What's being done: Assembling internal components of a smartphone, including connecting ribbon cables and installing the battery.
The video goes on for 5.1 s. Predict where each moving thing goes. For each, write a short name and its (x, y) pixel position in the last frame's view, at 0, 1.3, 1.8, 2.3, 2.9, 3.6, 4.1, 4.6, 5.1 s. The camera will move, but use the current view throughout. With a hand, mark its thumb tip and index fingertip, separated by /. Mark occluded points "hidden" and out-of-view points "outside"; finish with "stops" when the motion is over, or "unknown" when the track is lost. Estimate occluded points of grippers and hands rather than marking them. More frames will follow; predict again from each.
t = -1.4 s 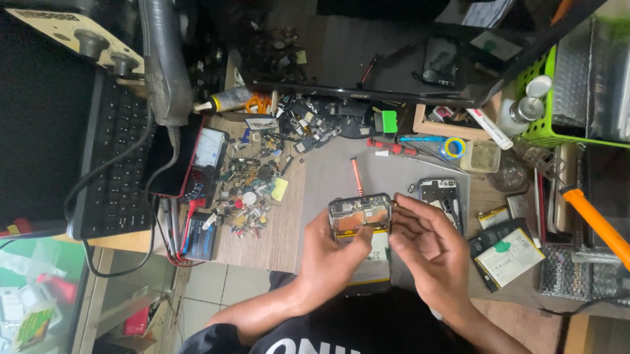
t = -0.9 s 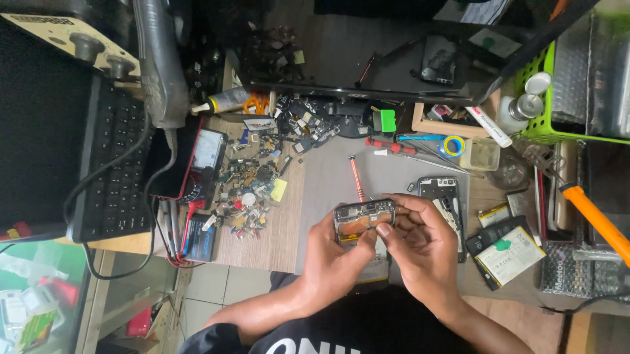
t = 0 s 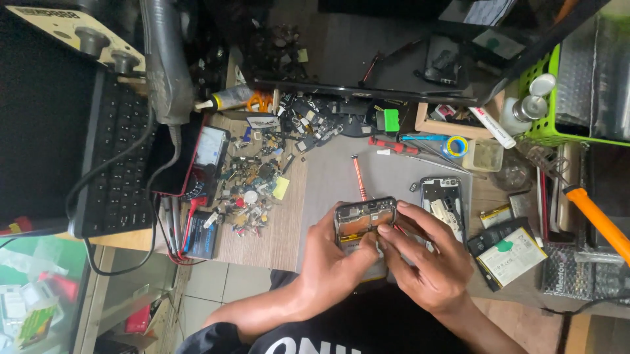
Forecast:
opened smartphone with exposed battery: (366, 241) (363, 247) (357, 249) (361, 249) (356, 241) (360, 237) (367, 243) (349, 209) (363, 184)
red and silver tweezers: hidden hidden hidden hidden hidden hidden hidden (402, 232) (460, 207)
left hand: (373, 236)/(379, 212) (372, 234)/(380, 214) (374, 231)/(374, 212) (388, 250)/(376, 204) (374, 229)/(351, 180) (374, 234)/(362, 187) (381, 245)/(374, 198) (380, 208)/(360, 167) (404, 166)/(382, 146)
right hand: (386, 234)/(385, 226) (389, 232)/(391, 214) (405, 221)/(386, 206) (398, 222)/(393, 214) (398, 242)/(395, 213) (390, 254)/(390, 223) (402, 237)/(404, 226) (421, 226)/(423, 215) (445, 233)/(444, 225)

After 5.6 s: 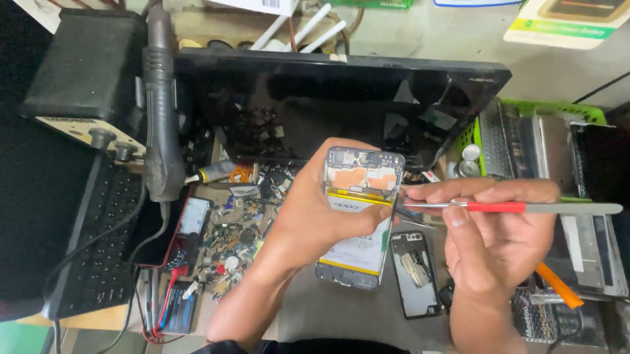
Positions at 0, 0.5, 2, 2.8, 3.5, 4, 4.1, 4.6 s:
opened smartphone with exposed battery: (357, 216) (351, 205) (355, 196) (352, 196) (359, 202) stops
red and silver tweezers: (504, 207) (474, 175) (474, 151) (462, 164) (480, 157) (474, 159) stops
left hand: (386, 214)/(378, 162) (378, 195)/(364, 150) (390, 177)/(365, 159) (384, 173)/(356, 172) (388, 174)/(372, 173) (388, 171)/(372, 170) (388, 173)/(371, 171) (388, 171)/(371, 177)
right hand: (451, 208)/(491, 195) (429, 189)/(453, 176) (432, 164)/(452, 148) (420, 173)/(443, 163) (436, 166)/(464, 152) (430, 167)/(459, 154) stops

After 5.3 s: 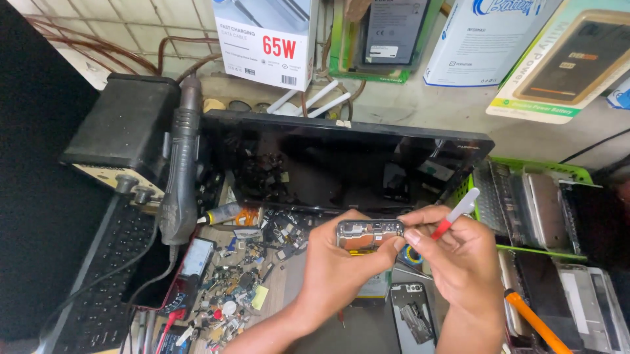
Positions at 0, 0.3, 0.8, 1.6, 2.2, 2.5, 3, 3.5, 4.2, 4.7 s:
opened smartphone with exposed battery: (370, 258) (376, 250) (377, 250) (379, 253) (381, 254) stops
red and silver tweezers: (446, 224) (447, 226) (445, 229) (446, 233) (446, 230) (446, 228) (446, 233) (442, 235) (437, 238) (438, 238)
left hand: (401, 241)/(385, 242) (397, 246)/(385, 247) (397, 247)/(385, 252) (402, 252)/(386, 256) (404, 253)/(391, 253) (404, 252)/(388, 245) (401, 253)/(382, 260) (401, 261)/(393, 263) (402, 262)/(398, 254) (401, 259)/(395, 253)
right hand: (411, 235)/(405, 220) (409, 237)/(409, 226) (409, 238)/(409, 229) (412, 247)/(411, 236) (415, 245)/(414, 234) (416, 245)/(415, 234) (411, 248)/(412, 235) (414, 257)/(415, 242) (417, 258)/(413, 249) (418, 256)/(413, 249)

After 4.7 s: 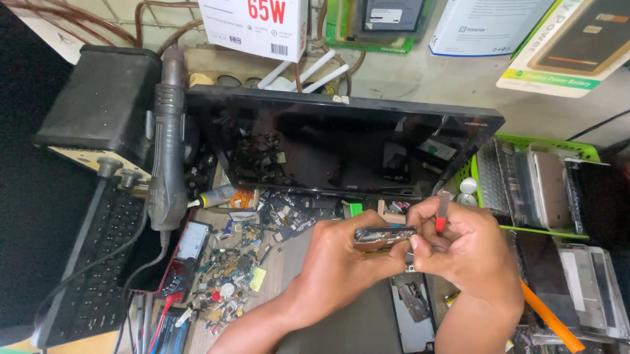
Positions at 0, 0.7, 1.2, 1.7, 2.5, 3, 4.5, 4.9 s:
opened smartphone with exposed battery: (383, 242) (370, 250) (375, 240) (369, 244) (363, 224) (323, 233) (308, 325) (316, 323)
red and silver tweezers: (441, 222) (441, 217) (438, 213) (434, 211) (434, 205) hidden hidden hidden
motherboard cover plate: (414, 300) (414, 300) (414, 300) (414, 300) (414, 300) (414, 300) (350, 320) (381, 279)
copper-orange precision screwdriver: hidden (342, 297) (342, 297) (342, 297) (342, 297) (342, 297) (342, 297) (355, 265)
left hand: (402, 246)/(396, 239) (394, 237)/(386, 238) (394, 238)/(378, 245) (394, 229)/(380, 235) (386, 226)/(371, 231) (322, 212)/(298, 210) (331, 312)/(312, 279) (344, 320)/(320, 283)
right hand: (420, 241)/(415, 234) (407, 233)/(407, 220) (406, 231)/(405, 221) (404, 225)/(403, 217) (398, 216)/(398, 207) (430, 270)/(418, 245) (349, 326)/(345, 306) (382, 287)/(385, 268)

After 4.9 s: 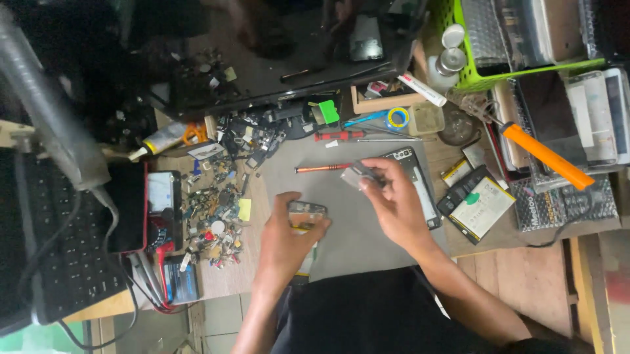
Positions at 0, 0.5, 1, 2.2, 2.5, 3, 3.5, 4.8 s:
opened smartphone with exposed battery: (304, 236) (327, 222) (315, 234) (318, 227) stops
motherboard cover plate: (361, 176) (349, 187) (330, 203) (346, 195) (354, 199) (353, 211) (346, 200) (343, 197)
copper-orange precision screwdriver: (323, 168) (324, 147) stops
left hand: (331, 226)/(301, 197) (348, 230)/(323, 179) (337, 246)/(314, 212) (338, 241)/(333, 228) (337, 239)/(337, 226) (340, 239)/(341, 228) (338, 240)/(338, 228) (335, 267)/(337, 225)
right hand: (363, 183)/(364, 163) (356, 193)/(360, 181) (342, 207)/(344, 197) (358, 198)/(358, 190) (366, 201)/(366, 194) (367, 217)/(359, 203) (361, 204)/(355, 193) (356, 215)/(346, 207)

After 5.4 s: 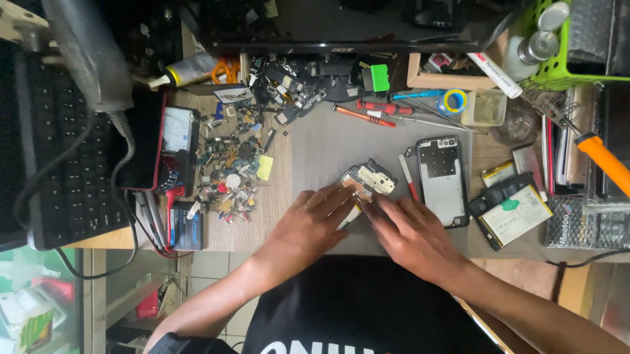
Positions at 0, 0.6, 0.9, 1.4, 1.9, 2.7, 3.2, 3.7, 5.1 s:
motherboard cover plate: (375, 178) (375, 178) (375, 178) (375, 178) (367, 176) (356, 189) (356, 188) (354, 183) (360, 185)
left hand: (342, 233)/(355, 202) (341, 232)/(353, 203) (341, 232)/(353, 203) (349, 227)/(354, 200) (348, 243)/(364, 208) (342, 235)/(353, 212) (346, 237)/(355, 203) (344, 237)/(357, 202) (356, 236)/(364, 203)
right hand: (375, 220)/(367, 209) (371, 224)/(358, 209) (368, 221)/(361, 207) (369, 227)/(364, 201) (393, 202)/(372, 182) (377, 202)/(356, 181) (377, 199)/(361, 189) (368, 206)/(362, 190) (374, 194)/(374, 186)

